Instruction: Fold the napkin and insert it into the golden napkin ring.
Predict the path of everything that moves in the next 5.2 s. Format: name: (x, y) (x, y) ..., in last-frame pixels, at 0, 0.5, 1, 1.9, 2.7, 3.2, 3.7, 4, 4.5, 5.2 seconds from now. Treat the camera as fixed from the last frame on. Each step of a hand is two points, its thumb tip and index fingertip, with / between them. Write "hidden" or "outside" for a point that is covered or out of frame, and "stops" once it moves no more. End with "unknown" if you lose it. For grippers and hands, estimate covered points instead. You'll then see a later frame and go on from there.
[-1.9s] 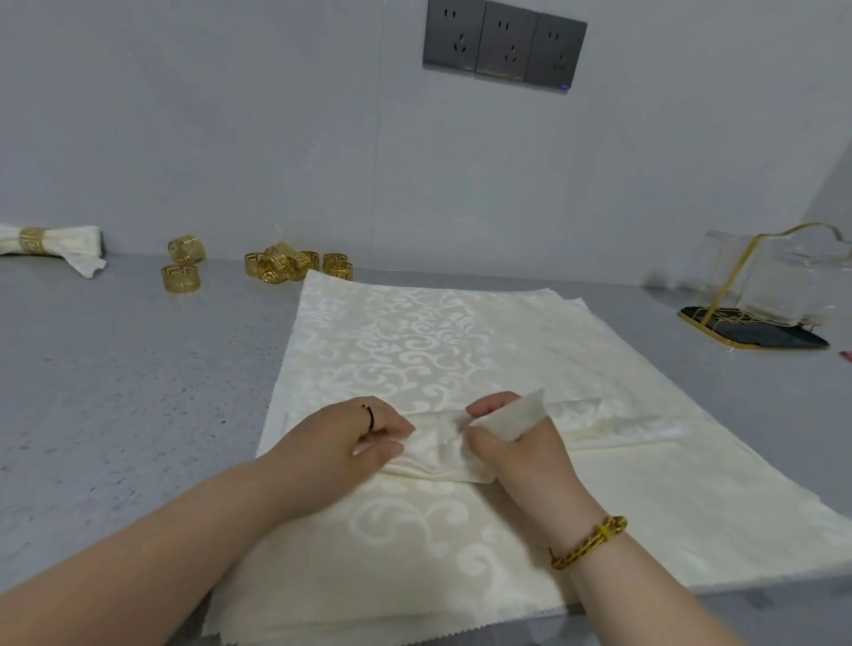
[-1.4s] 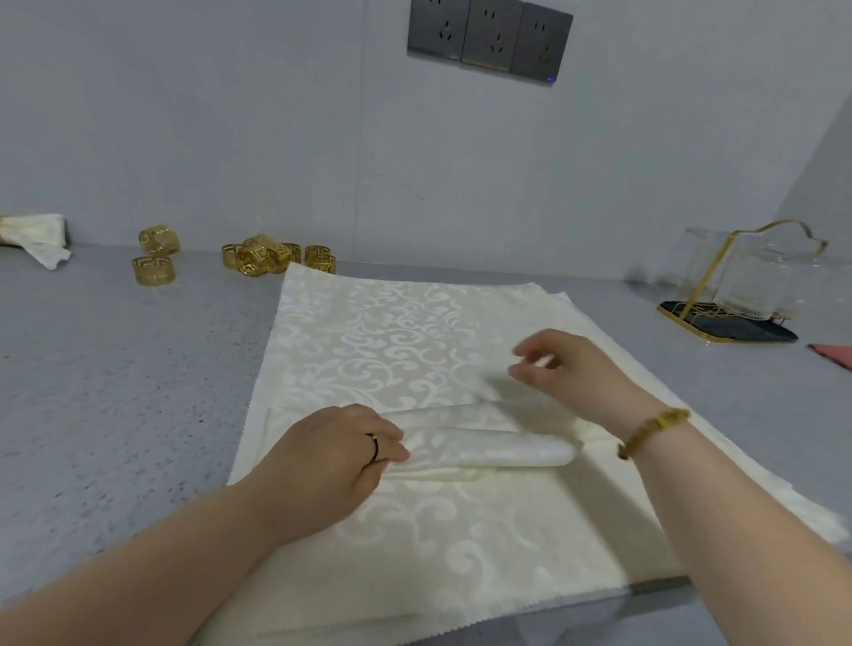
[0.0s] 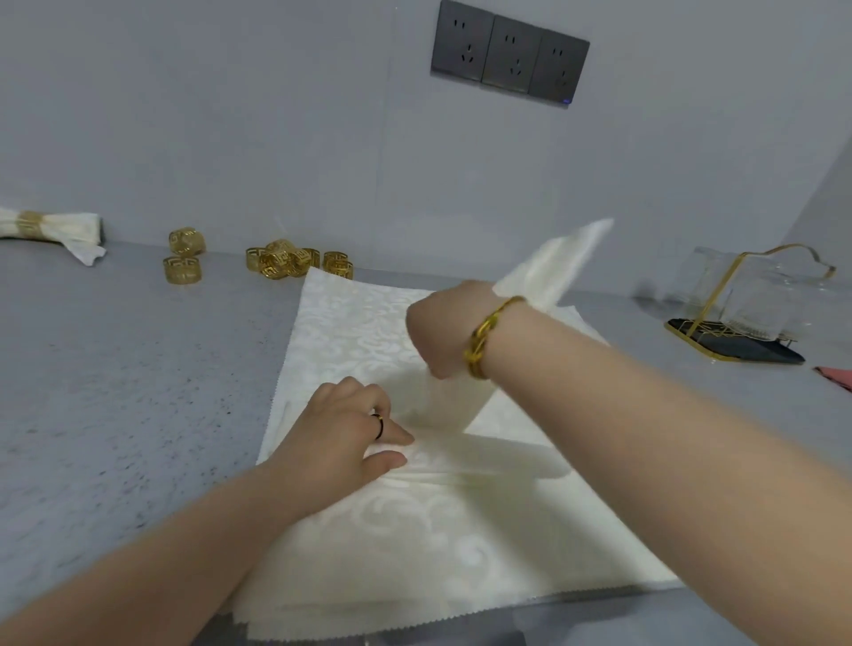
cream damask napkin: (442, 424) (432, 442) (444, 443) (404, 426) (357, 445) (385, 443) (381, 440) (372, 443) (372, 443) (376, 427)
left hand: (411, 455)/(417, 454) (380, 443)/(393, 454) (376, 448)/(388, 484) (380, 456)/(386, 472) (326, 396)/(341, 422) (380, 441)/(395, 408) (366, 422)/(365, 456) (368, 450)/(377, 442) (381, 452)/(358, 449) (364, 433)/(367, 445)
right hand: (432, 339)/(442, 348) (486, 390)/(475, 393) (533, 414)/(545, 422) (426, 406)/(415, 404) (414, 416)/(377, 380) (411, 427)/(378, 391) (398, 471)/(401, 419) (376, 467)/(386, 463) (375, 446)/(378, 437) (382, 414)/(364, 402)

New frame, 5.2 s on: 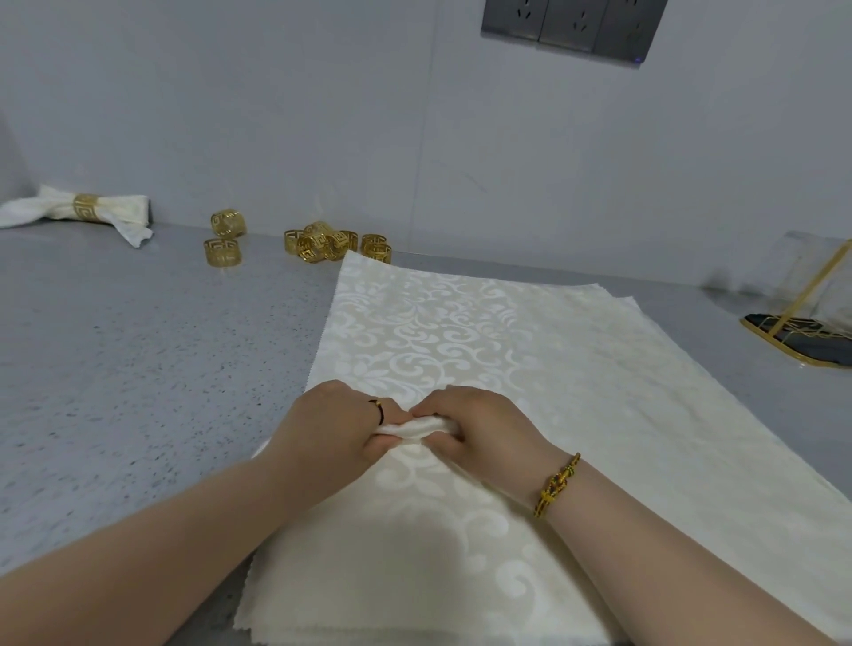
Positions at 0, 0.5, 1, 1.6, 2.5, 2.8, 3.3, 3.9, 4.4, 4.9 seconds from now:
cream damask napkin: (411, 429) (396, 406) (349, 350) (342, 346) (348, 339) (367, 345) (387, 362) (384, 367) (386, 370) (383, 375)
golden napkin ring: (377, 253) (377, 253) (377, 253) (380, 246) (485, 358) (472, 355) (445, 370) (423, 374) stops
left hand: (397, 436)/(401, 448) (382, 410)/(388, 422) (321, 353)/(324, 344) (326, 350)/(330, 342) (304, 327)/(314, 326) (328, 339)/(337, 340) (377, 368)/(371, 370) (368, 366)/(374, 365) (368, 373)/(375, 369) (391, 387)/(384, 358)
right hand: (418, 416)/(398, 401) (393, 414)/(378, 375) (412, 269)/(405, 250) (384, 249)/(386, 250) (478, 365)/(497, 335) (463, 365)/(484, 329) (440, 375)/(463, 363) (431, 385)/(436, 383) (431, 369)/(419, 357) (434, 375)/(434, 378)

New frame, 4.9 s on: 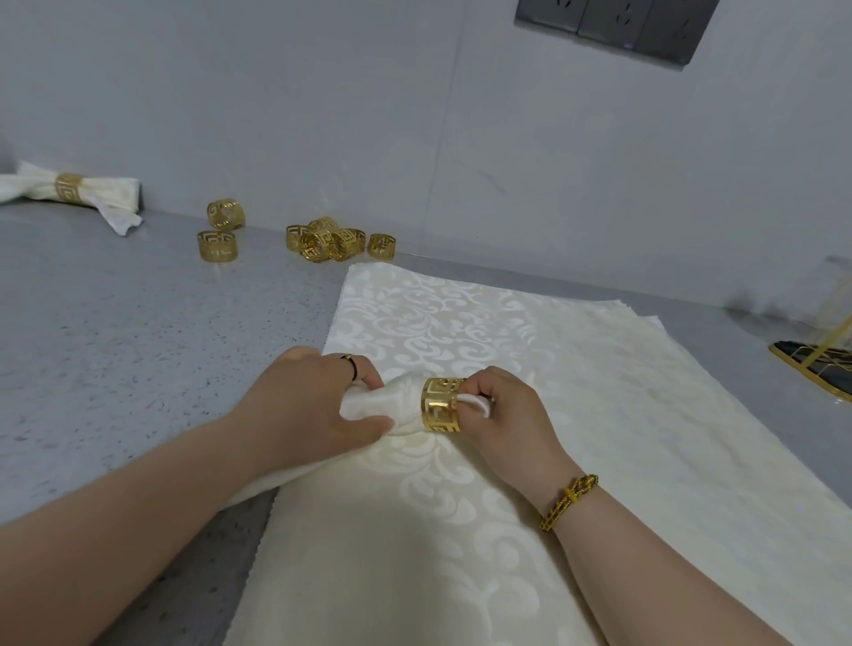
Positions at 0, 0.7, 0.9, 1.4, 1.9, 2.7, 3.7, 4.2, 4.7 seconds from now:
cream damask napkin: (397, 404) (394, 412) (399, 412) (410, 385) (417, 393) (373, 411) (443, 412) (431, 415) (432, 420)
golden napkin ring: (442, 405) (434, 404) (431, 399) (383, 383) (391, 391) (412, 410) (419, 402) (410, 394) (405, 401)
left hand: (407, 420)/(398, 382) (457, 428)/(448, 411) (454, 414)/(450, 386) (418, 398)/(405, 365) (434, 410)/(429, 347) (377, 418)/(389, 373) (438, 410)/(440, 348) (433, 394)/(429, 331) (443, 442)/(435, 348)
right hand: (456, 406)/(457, 411) (453, 405)/(435, 404) (450, 404)/(446, 411) (473, 388)/(471, 401) (458, 406)/(473, 391) (393, 419)/(382, 372) (486, 427)/(494, 393) (460, 452)/(482, 461) (481, 440)/(502, 494)

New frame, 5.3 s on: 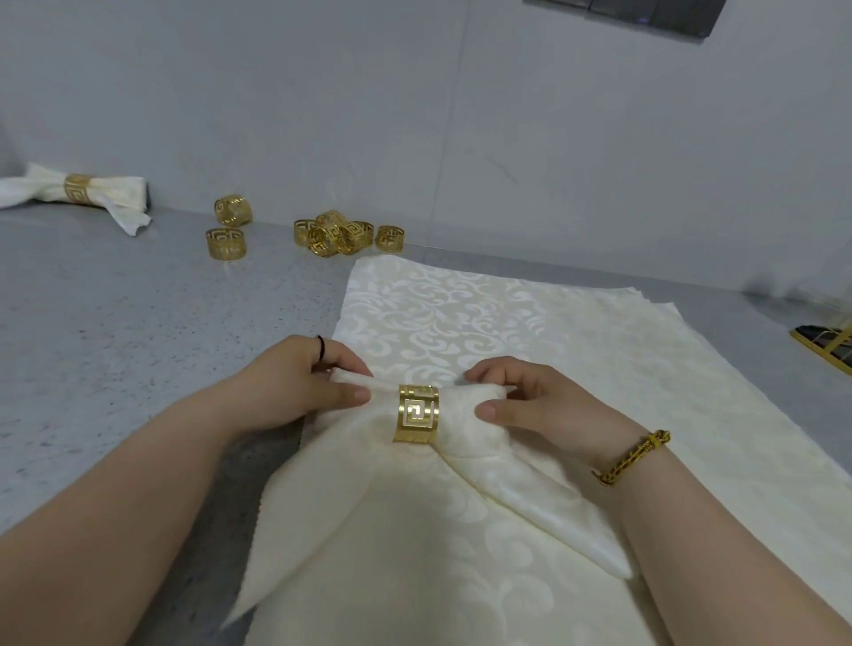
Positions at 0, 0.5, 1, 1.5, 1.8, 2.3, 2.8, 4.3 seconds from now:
cream damask napkin: (423, 426) (423, 422) (437, 419) (440, 420) (435, 417) (452, 426) (416, 421) (63, 196)
golden napkin ring: (417, 413) (421, 407) (431, 407) (431, 407) (430, 403) (434, 415) (413, 408) (46, 193)
left hand: (374, 389)/(376, 378) (386, 369)/(390, 362) (415, 414)/(396, 423) (409, 398)/(397, 422) (387, 408)/(370, 379) (428, 464)/(431, 397) (359, 360)/(337, 333) outside/(11, 181)
right hand: (460, 415)/(470, 402) (472, 404)/(493, 405) (481, 394)/(488, 380) (493, 449)/(517, 430) (483, 381)/(490, 347) (449, 406)/(466, 387) (455, 398)/(460, 385) (96, 188)/(99, 184)

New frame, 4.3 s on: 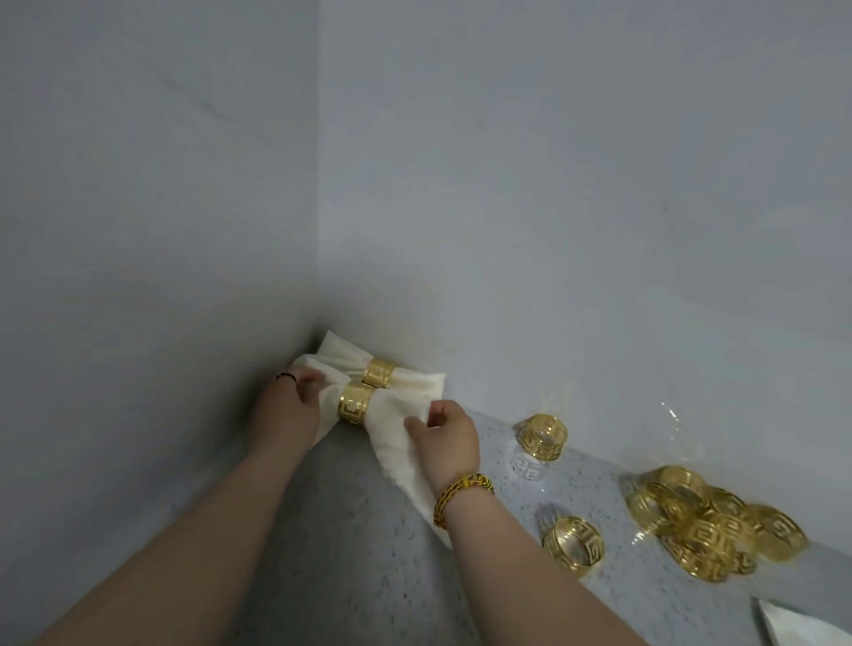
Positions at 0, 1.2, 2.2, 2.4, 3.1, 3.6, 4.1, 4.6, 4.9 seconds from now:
left hand: (310, 376)/(315, 372) (418, 577)/(427, 544) unknown
right hand: (410, 411)/(419, 412) (605, 626)/(605, 635) unknown

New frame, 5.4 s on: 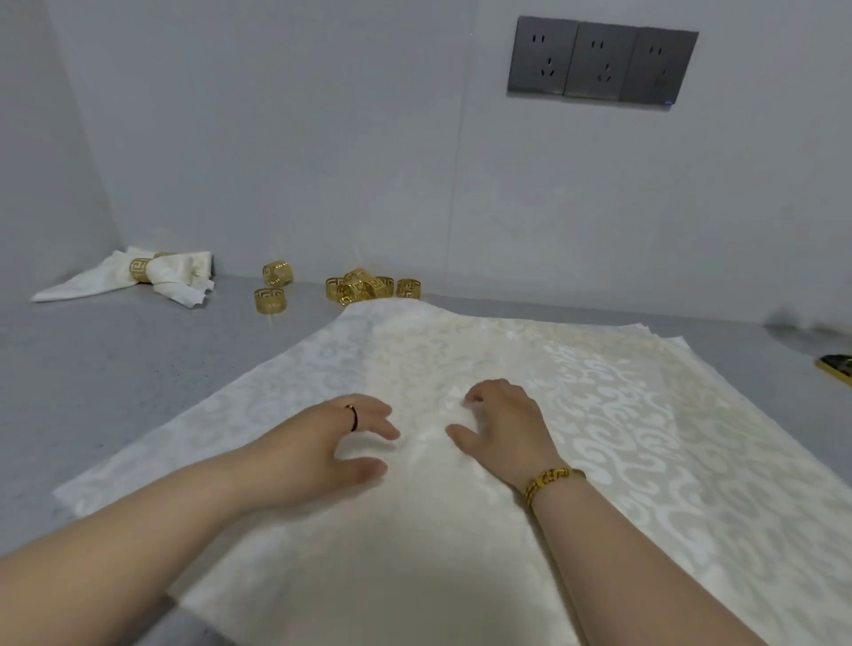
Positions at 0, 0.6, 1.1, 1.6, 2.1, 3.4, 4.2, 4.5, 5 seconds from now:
cream damask napkin: (406, 446) (420, 529) (380, 508) (364, 563) (358, 458) (354, 422) (363, 416) (371, 419) (365, 423)
left hand: (416, 476)/(416, 432) outside (320, 497)/(283, 565) (282, 520)/(187, 599) (263, 385)/(268, 370) (291, 357)/(294, 345) (285, 492)/(342, 417) (276, 461)/(273, 404) (276, 542)/(288, 456)
right hand: (446, 419)/(458, 393) (542, 606)/(529, 565) outside/(572, 545) (561, 581)/outside (477, 384)/(474, 398) (425, 339)/(429, 342) (329, 459)/(352, 412) (505, 426)/(506, 393) (572, 533)/(550, 519)

